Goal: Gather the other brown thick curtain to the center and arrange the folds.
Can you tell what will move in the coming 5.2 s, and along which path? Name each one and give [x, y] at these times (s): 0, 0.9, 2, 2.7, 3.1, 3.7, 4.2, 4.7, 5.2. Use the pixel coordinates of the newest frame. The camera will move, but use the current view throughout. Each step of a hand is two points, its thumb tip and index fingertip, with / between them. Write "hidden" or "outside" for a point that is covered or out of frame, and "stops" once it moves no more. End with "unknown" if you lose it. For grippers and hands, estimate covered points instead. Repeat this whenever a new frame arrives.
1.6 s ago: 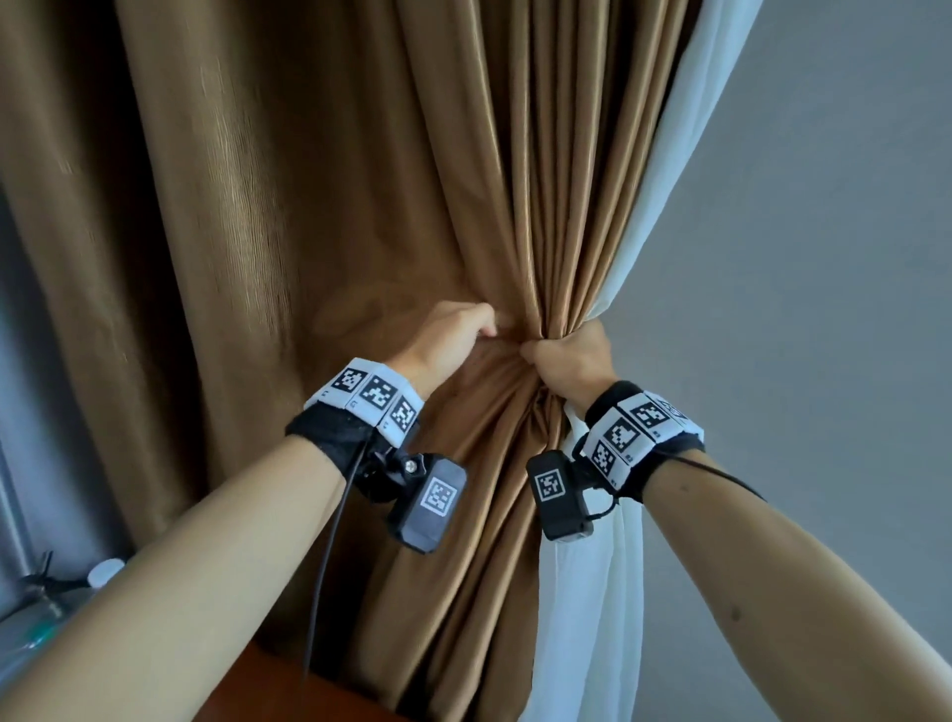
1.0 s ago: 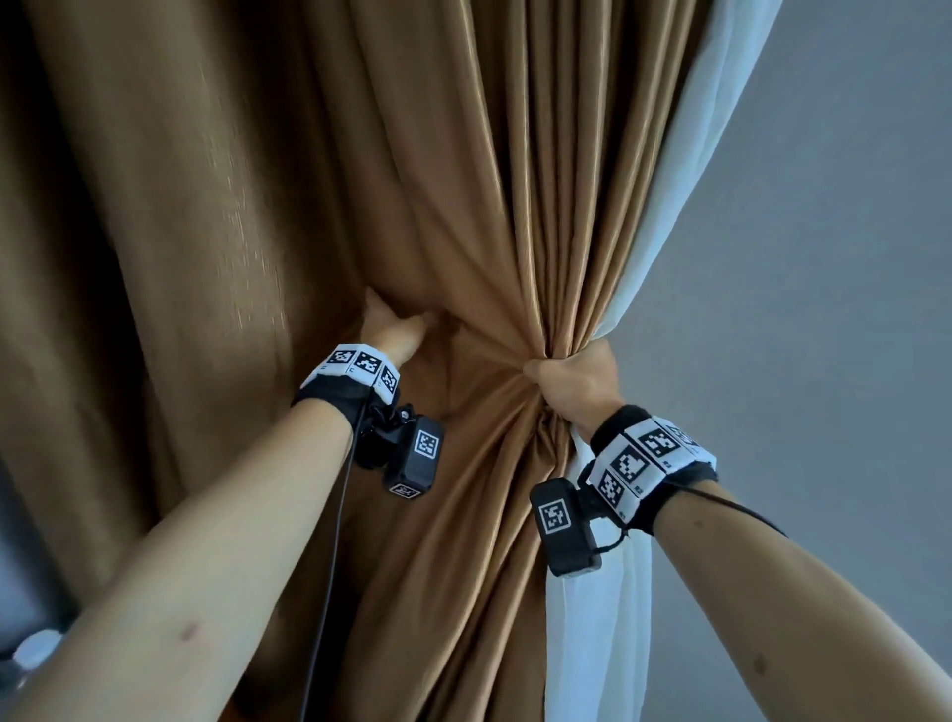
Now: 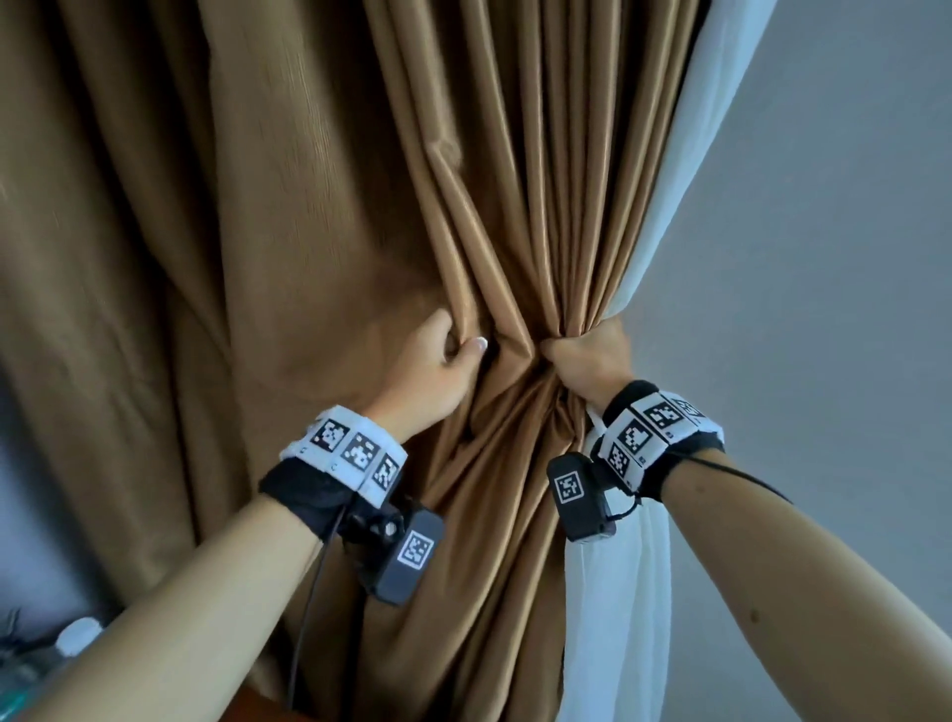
brown thick curtain: [454, 298] [443, 311] [440, 317] [449, 303] [476, 298] [476, 299] [438, 298] stops
white sheer curtain: [617, 302] [605, 308] [583, 313] [602, 301] [606, 302] [611, 299] [585, 303] [577, 303] [602, 305]
left hand: [478, 334]/[468, 346] [399, 319]/[391, 290] [489, 394]/[491, 386] [421, 306]/[396, 293] [481, 314]/[430, 292] [444, 299]/[425, 306] [480, 322]/[469, 329] [501, 368]/[502, 361] [446, 324]/[420, 322]
right hand: [547, 337]/[579, 303] [522, 355]/[559, 327] [489, 376]/[520, 325] [520, 330]/[551, 309] [521, 330]/[554, 306] [527, 318]/[565, 299] [500, 329]/[535, 300] [455, 348]/[523, 299] [510, 330]/[543, 314]

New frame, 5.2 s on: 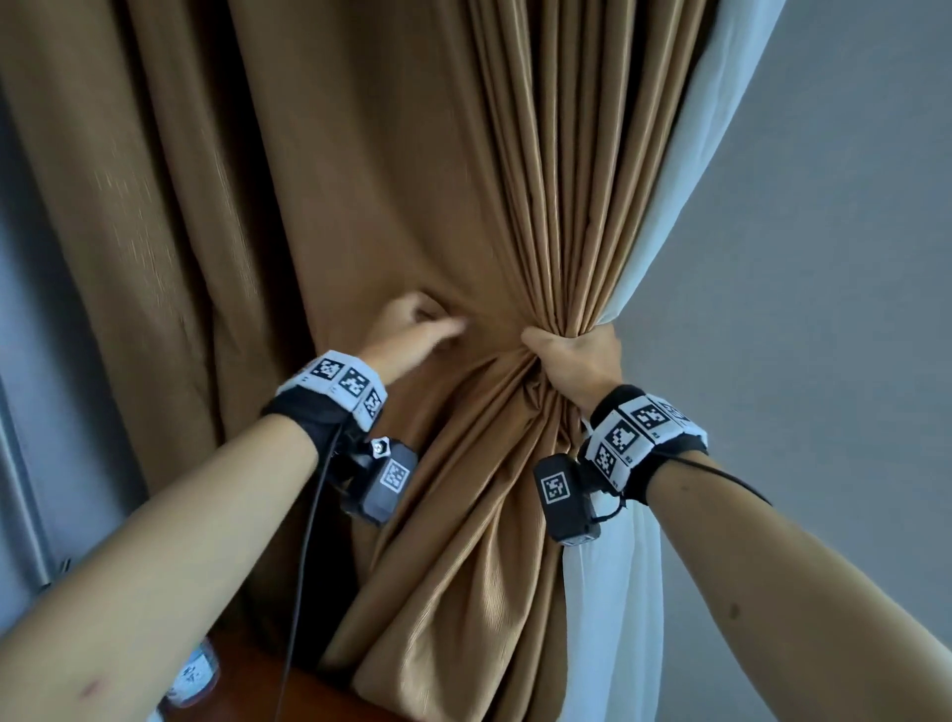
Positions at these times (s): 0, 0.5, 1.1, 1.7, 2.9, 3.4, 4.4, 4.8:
brown thick curtain: [469, 298] [471, 298] [474, 295] [475, 295] [472, 303] [471, 298] [436, 298] [434, 299]
white sheer curtain: [614, 308] [612, 307] [611, 308] [598, 312] [594, 302] [597, 299] [553, 299] [572, 303]
left hand: [470, 319]/[446, 316] [467, 323]/[444, 315] [495, 293]/[466, 302] [582, 430]/[519, 322] [422, 305]/[323, 287] [437, 279]/[354, 275] [475, 336]/[472, 344] [486, 373]/[489, 338]
right hand: [527, 327]/[559, 315] [525, 322]/[566, 304] [520, 324]/[557, 302] [495, 331]/[529, 303] [508, 314]/[558, 298] [514, 310]/[565, 293] [452, 306]/[530, 290] [495, 312]/[543, 302]

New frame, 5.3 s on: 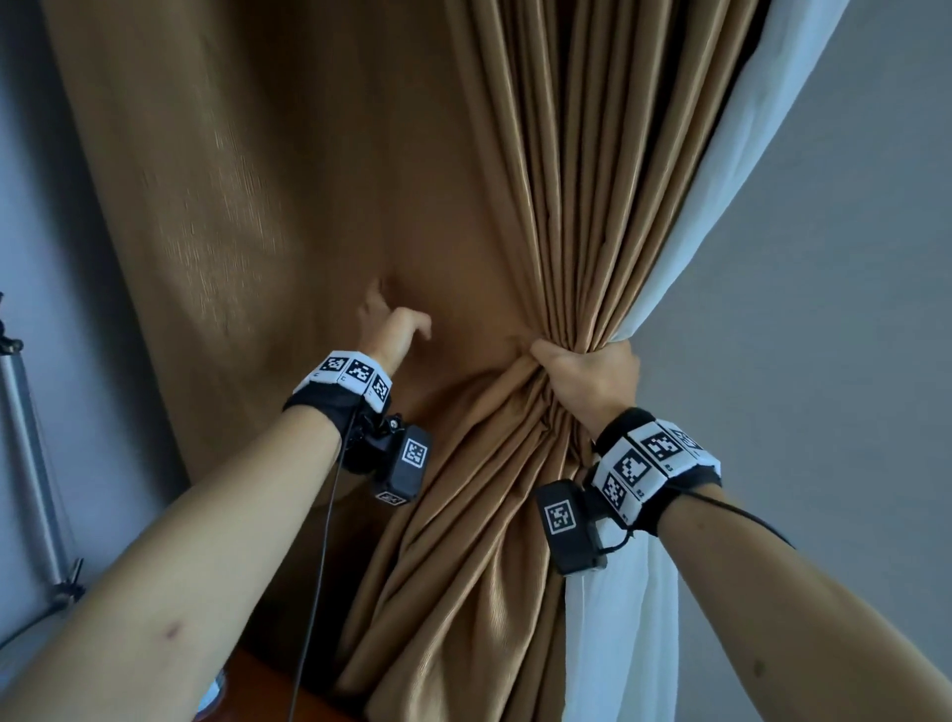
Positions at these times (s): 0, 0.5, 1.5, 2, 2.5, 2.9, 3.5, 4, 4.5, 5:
brown thick curtain: [483, 305] [505, 298] [485, 304] [495, 298] [485, 296] [476, 306] [498, 314] [519, 313] stops
white sheer curtain: [629, 326] [637, 322] [616, 319] [614, 323] [602, 317] [618, 319] [621, 319] [623, 320] [605, 319] [615, 319]
left hand: [432, 334]/[384, 282] [494, 335]/[515, 321] [486, 331]/[469, 343] [535, 297]/[541, 338] [495, 313]/[500, 321] [346, 270]/[212, 258] [400, 284]/[379, 292] [475, 305]/[474, 311] [500, 317]/[499, 324] [513, 317]/[466, 297]
right hand: [539, 332]/[581, 321] [538, 333]/[577, 312] [535, 328]/[581, 314] [510, 352]/[549, 315] [513, 336]/[571, 317] [533, 335]/[590, 324] [531, 335]/[592, 321] [526, 344]/[583, 322] [483, 341]/[566, 309] [535, 335]/[589, 316]

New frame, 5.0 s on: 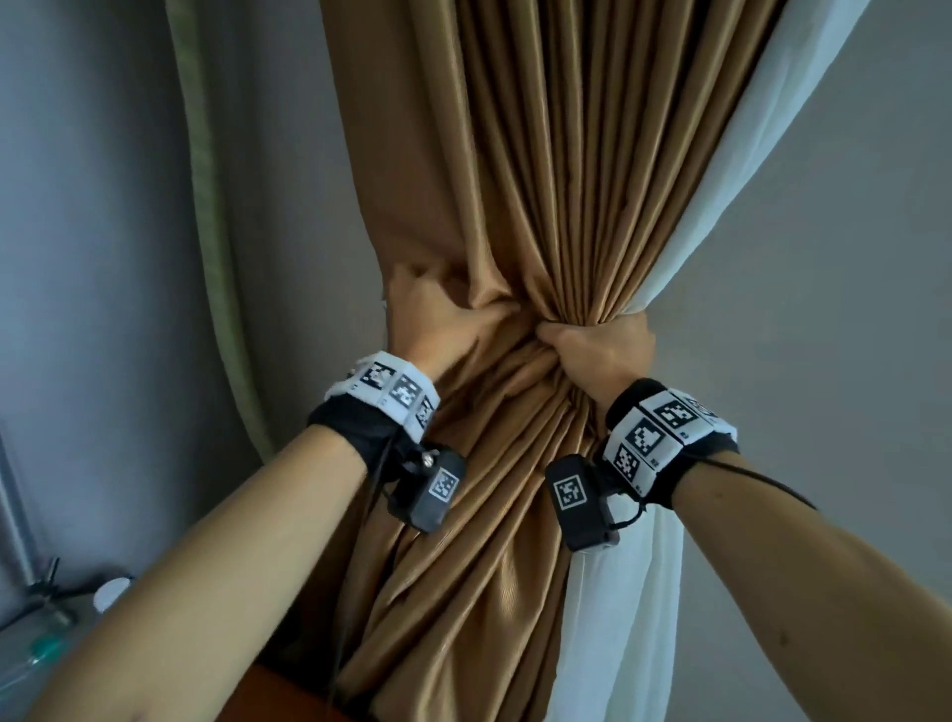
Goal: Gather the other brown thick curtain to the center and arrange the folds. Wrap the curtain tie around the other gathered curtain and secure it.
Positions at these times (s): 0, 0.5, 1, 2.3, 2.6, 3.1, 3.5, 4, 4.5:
brown thick curtain: [528, 298] [526, 295] [528, 302] [485, 298] [484, 294] [473, 297] [456, 299] [444, 295] [441, 293]
white sheer curtain: [637, 302] [627, 297] [626, 304] [554, 386] [569, 361] [556, 359] [564, 353] [541, 365] [539, 345]
brown curtain tie: hidden hidden hidden hidden hidden hidden [550, 498] [569, 517] [616, 527]
left hand: [524, 299]/[471, 276] [435, 251]/[406, 261] [532, 330]/[516, 296] [546, 318]/[456, 296] [553, 318]/[457, 298] [537, 317]/[448, 294] [519, 311]/[429, 287] [517, 306]/[427, 287] [505, 302]/[416, 286]
right hand: [547, 320]/[606, 298] [536, 313]/[592, 289] [519, 318]/[583, 298] [536, 429]/[542, 337] [581, 380]/[563, 377] [575, 370]/[590, 382] [540, 449]/[523, 402] [556, 457]/[577, 455] [604, 408]/[589, 405]

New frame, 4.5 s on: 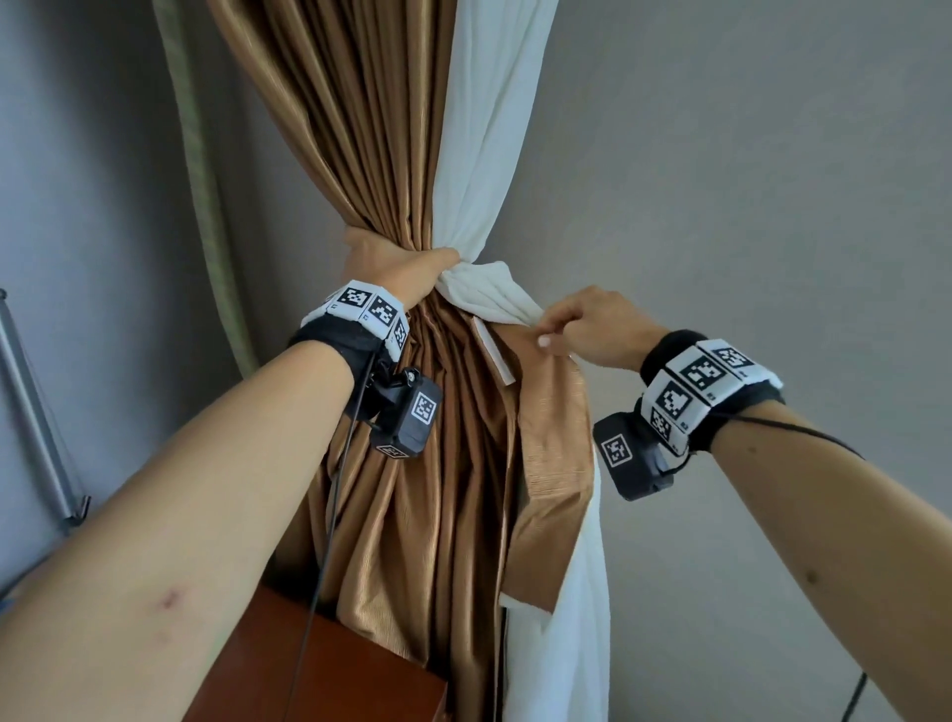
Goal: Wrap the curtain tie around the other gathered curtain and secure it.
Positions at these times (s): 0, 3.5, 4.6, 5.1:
brown thick curtain: [399, 246] [379, 288] [383, 308] [390, 304]
white sheer curtain: [488, 290] [443, 267] [450, 289] [442, 287]
brown curtain tie: [550, 439] [472, 328] [472, 358] [442, 351]
left hand: [452, 251]/[379, 241] [433, 249]/[404, 249] [436, 261]/[407, 254] [438, 261]/[387, 272]
right hand: [540, 339]/[528, 338] [454, 256]/[447, 263] [470, 367]/[457, 287] [442, 361]/[456, 332]

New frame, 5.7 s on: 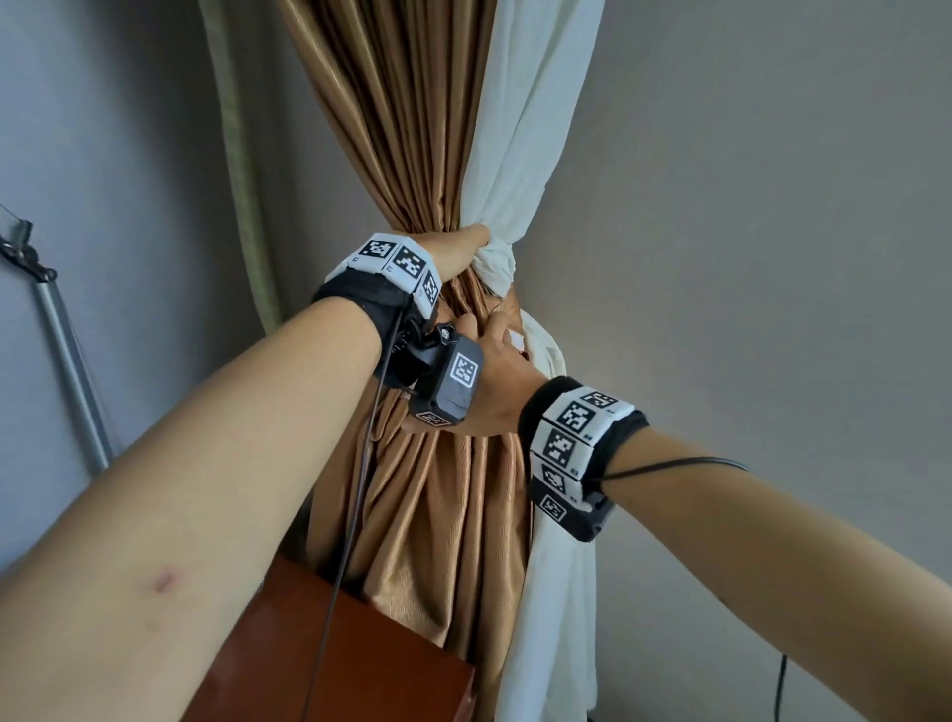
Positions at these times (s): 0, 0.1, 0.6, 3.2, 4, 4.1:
brown thick curtain: [446, 283] [444, 284] [434, 274] [375, 238] [361, 261] [361, 261]
white sheer curtain: [495, 268] [493, 269] [486, 273] [431, 251] stops
brown curtain tie: [498, 325] [496, 325] [446, 342] [406, 314] [393, 314] [388, 312]
left hand: [484, 225]/[445, 261] [477, 227]/[444, 259] [511, 228]/[406, 258] [416, 265]/[411, 270] [399, 267]/[380, 272] [398, 261]/[380, 269]
right hand: [394, 442]/[443, 357] [414, 414]/[449, 340] [461, 357]/[482, 367] [420, 324]/[415, 318] [400, 313]/[398, 306] [404, 314]/[396, 306]

